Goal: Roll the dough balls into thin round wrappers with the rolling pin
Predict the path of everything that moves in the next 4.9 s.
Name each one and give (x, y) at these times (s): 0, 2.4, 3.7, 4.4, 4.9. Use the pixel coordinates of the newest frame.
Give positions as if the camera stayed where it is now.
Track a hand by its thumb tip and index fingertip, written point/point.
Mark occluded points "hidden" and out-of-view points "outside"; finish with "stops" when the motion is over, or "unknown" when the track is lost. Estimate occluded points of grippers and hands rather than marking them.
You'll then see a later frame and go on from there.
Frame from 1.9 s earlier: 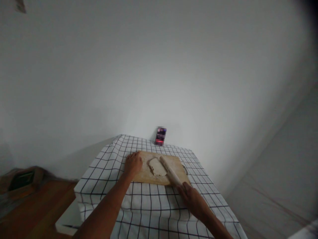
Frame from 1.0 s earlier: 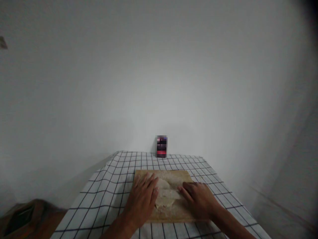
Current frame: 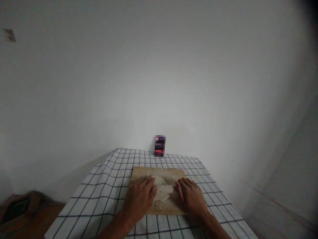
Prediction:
wooden rolling pin: (165, 189) (159, 183) (176, 164) (170, 169) (164, 184)
flattened piece of dough: (160, 189) (159, 188) (159, 175) stops
left hand: (155, 186)/(157, 181) (148, 172)/(146, 182) (158, 157)/(157, 160) (153, 165)/(153, 166) (158, 167)/(159, 169)
right hand: (177, 183)/(176, 191) (170, 175)/(175, 191) (188, 166)/(189, 181) (182, 168)/(190, 184) (178, 178)/(174, 181)

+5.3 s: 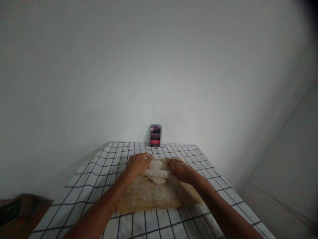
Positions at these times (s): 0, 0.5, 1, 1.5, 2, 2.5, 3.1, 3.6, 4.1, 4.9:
wooden rolling pin: (159, 173) (158, 176) (158, 175) (159, 178) (159, 174) (159, 178) (160, 178) (160, 178) (160, 181) (161, 183)
left hand: (151, 156)/(149, 161) (148, 164)/(151, 163) (148, 162)/(149, 164) (148, 167)/(150, 164) (148, 161)/(149, 157) (149, 166)/(151, 161) (150, 166)/(151, 161) (150, 168)/(151, 163) stops

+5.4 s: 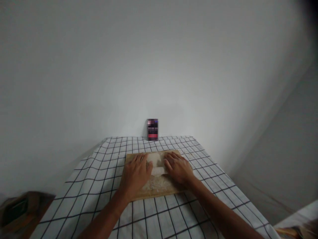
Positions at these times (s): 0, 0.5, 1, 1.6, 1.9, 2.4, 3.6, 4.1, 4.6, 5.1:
left hand: (149, 162)/(148, 156) (152, 161)/(149, 154) (152, 161)/(150, 154) (153, 161)/(150, 154) (155, 167)/(152, 157) (153, 162)/(156, 160) (155, 161)/(151, 154) (156, 163)/(153, 157) stops
right hand: (165, 160)/(164, 159) (164, 158)/(161, 155) (164, 157)/(161, 155) (164, 156)/(161, 155) (168, 163)/(165, 162) (164, 153)/(168, 162) (168, 158)/(163, 154) (169, 159)/(165, 156) (170, 157)/(165, 156) (162, 151)/(159, 152)

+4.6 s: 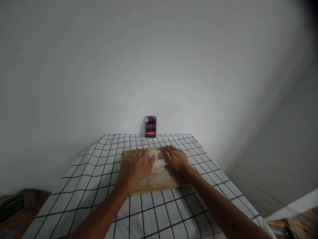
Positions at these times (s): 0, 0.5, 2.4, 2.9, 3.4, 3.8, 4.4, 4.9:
wooden rolling pin: (158, 163) (157, 160) (155, 156) (157, 159) (156, 162) (153, 155) (155, 159) (155, 162)
left hand: (152, 158)/(149, 153) (152, 157)/(149, 153) (150, 150)/(146, 154) (153, 155)/(147, 152) (157, 163)/(150, 155) (152, 149)/(146, 156) (147, 151)/(145, 151) (150, 149)/(151, 148)
right hand: (167, 153)/(163, 152) (159, 147)/(157, 149) (153, 143)/(154, 147) (160, 150)/(157, 150) (161, 149)/(159, 151) (150, 138)/(151, 145) (161, 151)/(160, 152) (164, 155)/(162, 158)

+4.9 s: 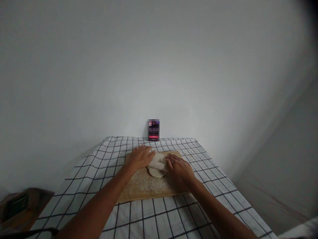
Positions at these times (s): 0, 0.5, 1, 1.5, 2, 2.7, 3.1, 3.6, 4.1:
wooden rolling pin: (158, 165) (159, 166) (157, 170) (160, 163) (157, 168) (159, 160) (159, 163) (158, 172) (160, 158)
left hand: (153, 152)/(154, 151) (149, 155)/(152, 151) (147, 161)/(149, 153) (153, 149)/(156, 151) (146, 161)/(149, 155) (152, 151)/(153, 151) (149, 152)/(151, 150) (146, 164)/(149, 156) (158, 145)/(156, 150)

